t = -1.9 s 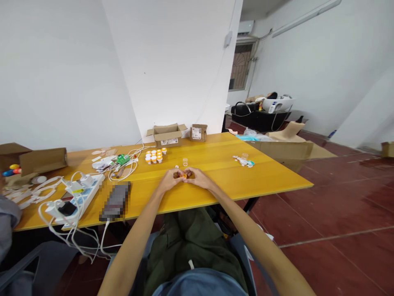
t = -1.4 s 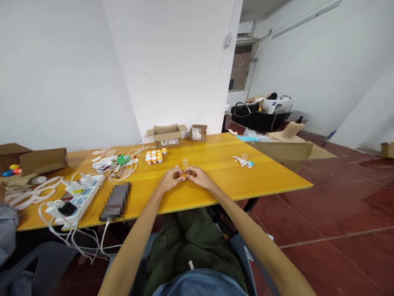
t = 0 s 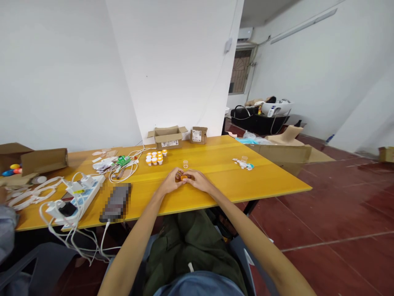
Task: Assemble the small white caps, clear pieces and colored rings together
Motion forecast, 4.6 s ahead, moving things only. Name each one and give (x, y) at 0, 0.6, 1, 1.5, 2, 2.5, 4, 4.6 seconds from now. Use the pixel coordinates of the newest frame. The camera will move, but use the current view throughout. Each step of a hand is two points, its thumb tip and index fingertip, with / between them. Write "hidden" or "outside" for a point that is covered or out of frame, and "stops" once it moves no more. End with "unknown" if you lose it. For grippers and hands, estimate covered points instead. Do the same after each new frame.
right hand: (181, 180)/(180, 179) (182, 180)/(180, 179) (183, 177)/(182, 176) (186, 174)/(186, 171) (187, 174)/(184, 171) (186, 175)/(184, 172) (184, 179)/(182, 176) (185, 181)/(182, 175)

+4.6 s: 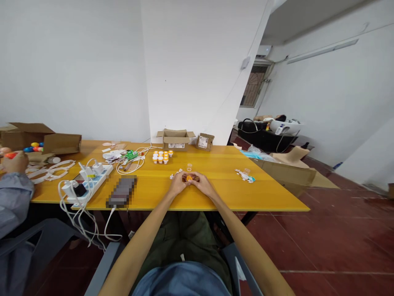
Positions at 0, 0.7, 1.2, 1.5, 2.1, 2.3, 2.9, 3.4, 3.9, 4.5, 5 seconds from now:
right hand: (187, 182)/(185, 177) (187, 179)/(186, 178) (190, 176)/(187, 177) (190, 176)/(186, 177) (189, 176)/(186, 178) (189, 176)/(186, 177) (190, 175)/(187, 178) (191, 175)/(188, 180) (189, 176)/(187, 178) (187, 180)/(186, 178) (187, 180)/(186, 178)

